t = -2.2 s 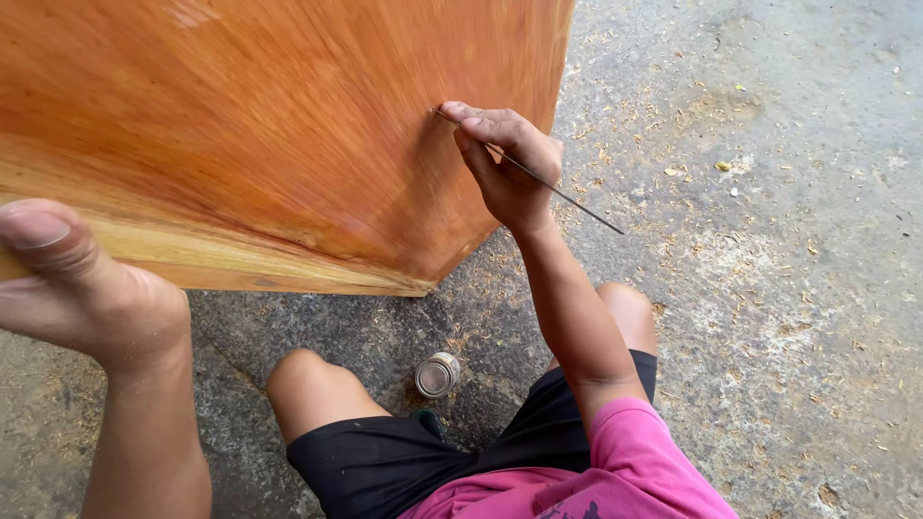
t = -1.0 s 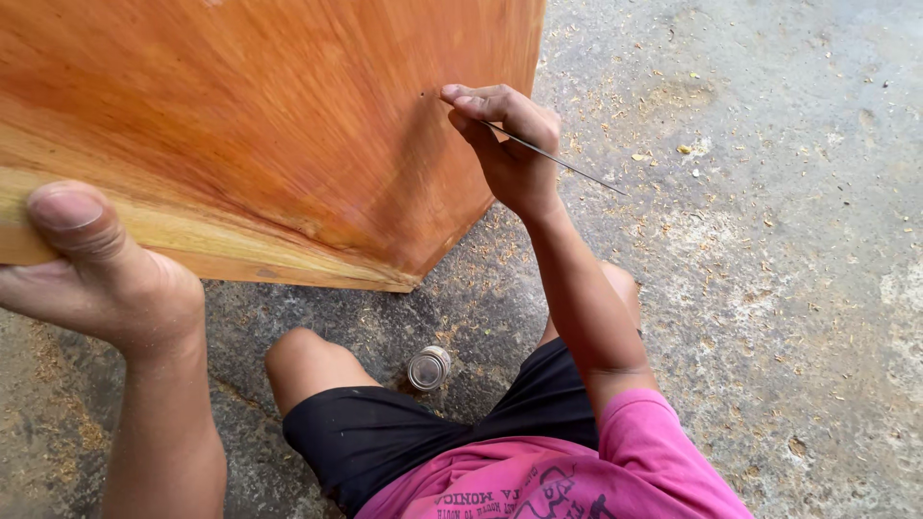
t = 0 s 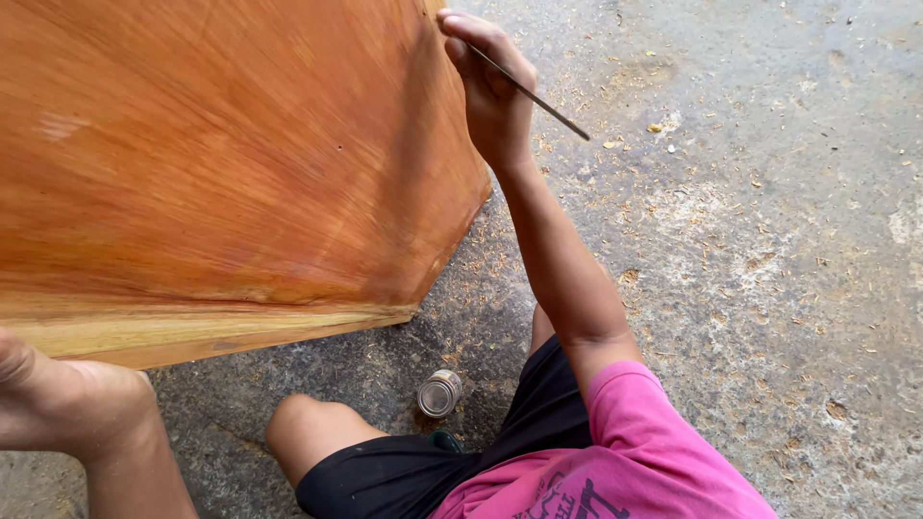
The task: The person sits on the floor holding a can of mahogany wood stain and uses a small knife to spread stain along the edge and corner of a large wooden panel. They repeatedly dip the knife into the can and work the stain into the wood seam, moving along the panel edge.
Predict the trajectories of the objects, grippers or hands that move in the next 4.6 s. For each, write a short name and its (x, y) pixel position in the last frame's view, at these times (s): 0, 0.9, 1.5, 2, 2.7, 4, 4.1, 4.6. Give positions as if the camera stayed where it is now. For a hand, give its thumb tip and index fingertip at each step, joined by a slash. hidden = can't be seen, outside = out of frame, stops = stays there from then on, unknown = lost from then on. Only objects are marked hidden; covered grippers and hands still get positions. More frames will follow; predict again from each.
small metal knife: (516, 84) (470, 46) (457, 56) (418, 52) (424, 32) (250, 422) (269, 437) (398, 294)
left hand: outside/(3, 318) (6, 361)/(8, 307) (8, 355)/(18, 310) (2, 363)/(3, 307) (4, 360)/(2, 305) outside (11, 417)/outside (202, 354)/(76, 380)
right hand: (452, 46)/(448, 26) (433, 29)/(434, 11) (429, 33)/(429, 11) (427, 21)/(432, 15) (446, 3)/(454, 6) (260, 363)/(221, 338) (280, 377)/(240, 361) (405, 317)/(394, 316)

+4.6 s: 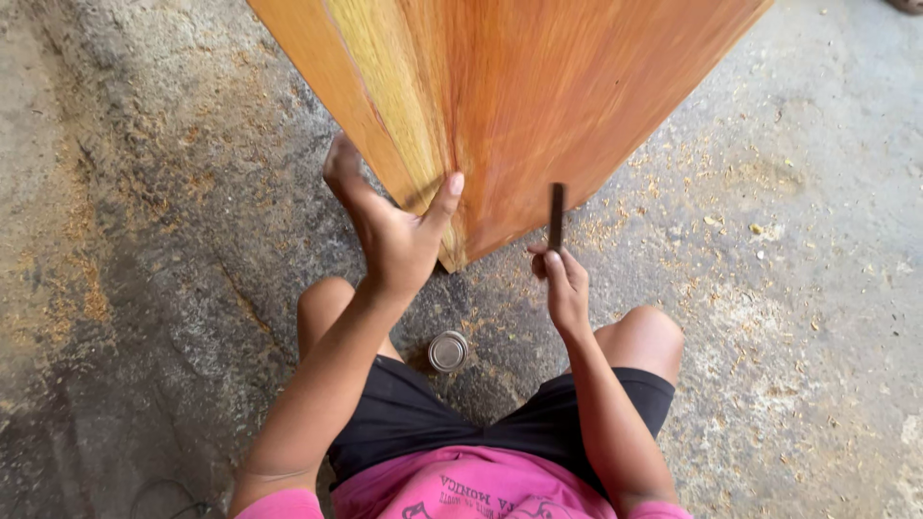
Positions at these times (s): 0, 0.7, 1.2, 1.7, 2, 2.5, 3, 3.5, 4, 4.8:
small metal knife: (555, 231) (487, 265) (457, 256) (438, 254) (452, 276) (448, 257) (454, 261) (481, 255) (545, 280) (522, 300)
small can of wood stain: (448, 350) (448, 350) (448, 350) (448, 350) (448, 350) (448, 350) (448, 350) (448, 350) (459, 335) (480, 304)
round metal can lid: (447, 352) (447, 352) (447, 352) (447, 352) (447, 352) (447, 352) (447, 352) (447, 352) (462, 336) (485, 312)
left hand: (445, 180)/(339, 132) (431, 193)/(369, 146) (420, 189)/(356, 144) (413, 187)/(353, 147) (412, 193)/(353, 153) (403, 194)/(334, 146) (398, 193)/(326, 145) (403, 230)/(338, 200) (449, 368)/(448, 319) (484, 315)/(481, 276)
right hand: (552, 254)/(535, 248) (454, 213)/(454, 207) (431, 202)/(433, 197) (426, 198)/(422, 199) (434, 216)/(427, 216) (418, 203)/(409, 202) (411, 208)/(406, 207) (442, 212)/(442, 209) (514, 264)/(524, 262) (515, 300)/(518, 286)

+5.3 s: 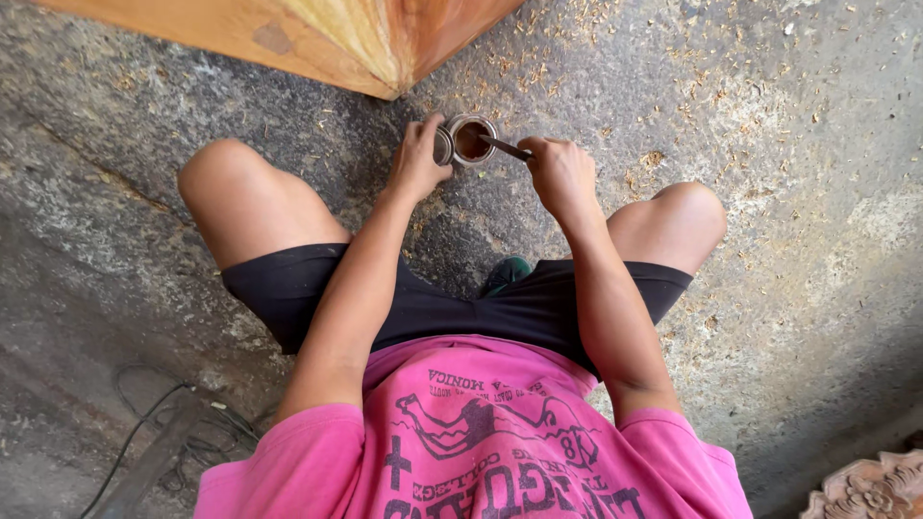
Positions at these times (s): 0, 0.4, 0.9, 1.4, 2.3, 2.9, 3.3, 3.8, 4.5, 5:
small metal knife: (516, 151) (496, 124) (495, 100) (563, 3) (631, 40) (676, 59) (610, 81) (592, 94) (632, 124) outside
small can of wood stain: (472, 140) (470, 144) (484, 126) (520, 53) (519, 45) outside (532, 59) (530, 92) (460, 82) (381, 146)
round metal can lid: (441, 146) (448, 158) (412, 110) (442, 73) hidden hidden hidden hidden hidden hidden
left hand: (461, 166)/(449, 99) (464, 186)/(451, 120) (444, 122)/(435, 64) (446, 6)/(494, 18) outside outside outside outside outside/(499, 9) (312, 71)/(392, 72)
right hand: (529, 151)/(516, 135) (471, 179)/(503, 122) (476, 156)/(508, 95) (506, 101)/(576, 2) (652, 78)/(660, 34) (692, 116)/(690, 59) (626, 142)/(627, 80) (590, 163)/(602, 120) (632, 158)/(659, 124) outside

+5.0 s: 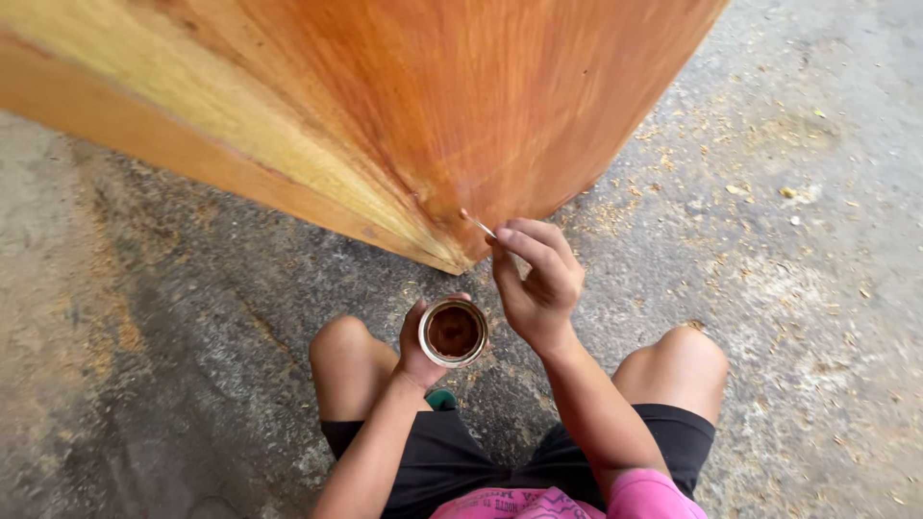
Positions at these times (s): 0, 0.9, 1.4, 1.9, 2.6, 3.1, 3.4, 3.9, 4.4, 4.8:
small metal knife: (490, 234) (448, 216) (435, 220) (431, 216) (426, 215) (423, 215) (423, 216) (426, 223) (424, 216) (437, 218)
small can of wood stain: (453, 332) (387, 336) (430, 335) (426, 342) (433, 346) stops
left hand: (414, 287)/(462, 287) (374, 312)/(415, 300) (396, 311)/(442, 306) (397, 316)/(444, 309) (402, 316)/(446, 310) stops
right hand: (497, 243)/(505, 232) (448, 228)/(445, 215) (443, 234)/(433, 218) (434, 229)/(425, 215) (426, 226)/(420, 219) (428, 231)/(420, 216) (423, 230)/(419, 218) (425, 231)/(423, 223) (430, 230)/(421, 217) (439, 230)/(430, 214)

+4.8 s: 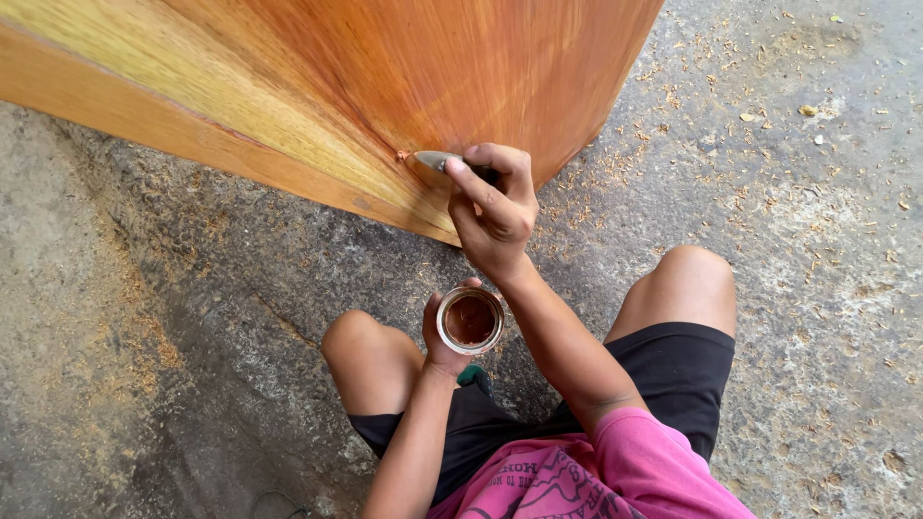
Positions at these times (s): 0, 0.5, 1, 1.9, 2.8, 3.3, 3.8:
small metal knife: (454, 164) (444, 171) (483, 138) (539, 50) (529, 51) (530, 53) (551, 57)
right hand: (458, 180)/(447, 159) (450, 183)/(435, 166) (496, 153)/(497, 127) (526, 90)/(547, 46) (524, 95)/(540, 49) (528, 94)/(539, 52) (539, 93)/(557, 48)

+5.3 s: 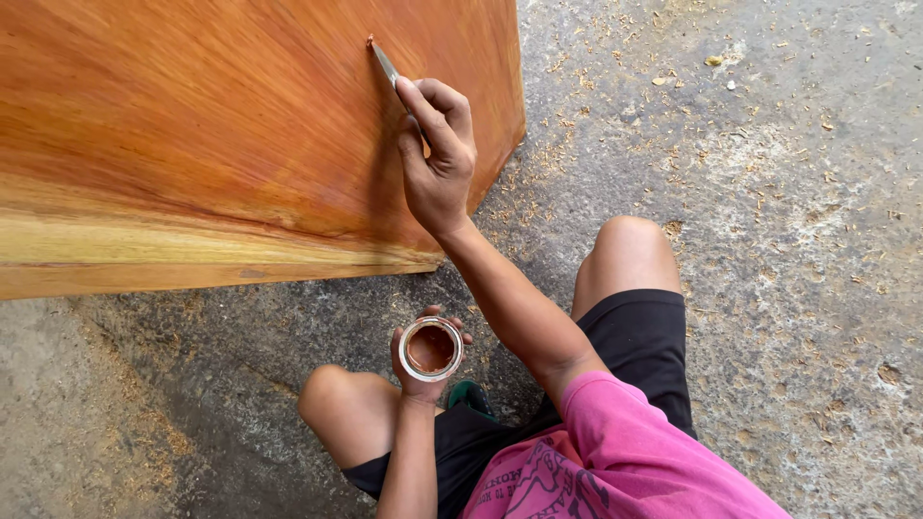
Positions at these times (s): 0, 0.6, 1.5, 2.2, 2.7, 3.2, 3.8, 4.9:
small metal knife: (397, 84) (396, 79) (412, 85) (536, 96) (552, 103) (517, 122) (486, 77) outside
small can of wood stain: (430, 347) (430, 347) (432, 349) (409, 335) (441, 348) (439, 351) (416, 312) (426, 329)
left hand: (396, 327)/(438, 308) (394, 327)/(436, 308) (396, 328)/(438, 309) (389, 320)/(429, 292) (412, 326)/(462, 295) (420, 325)/(455, 298) (391, 291)/(428, 277) (403, 315)/(439, 292)
right hand: (405, 126)/(401, 84) (406, 122)/(401, 77) (417, 121)/(411, 79) (531, 108)/(537, 68) (553, 101)/(555, 75) (516, 128)/(514, 104) (484, 89)/(495, 59) outside

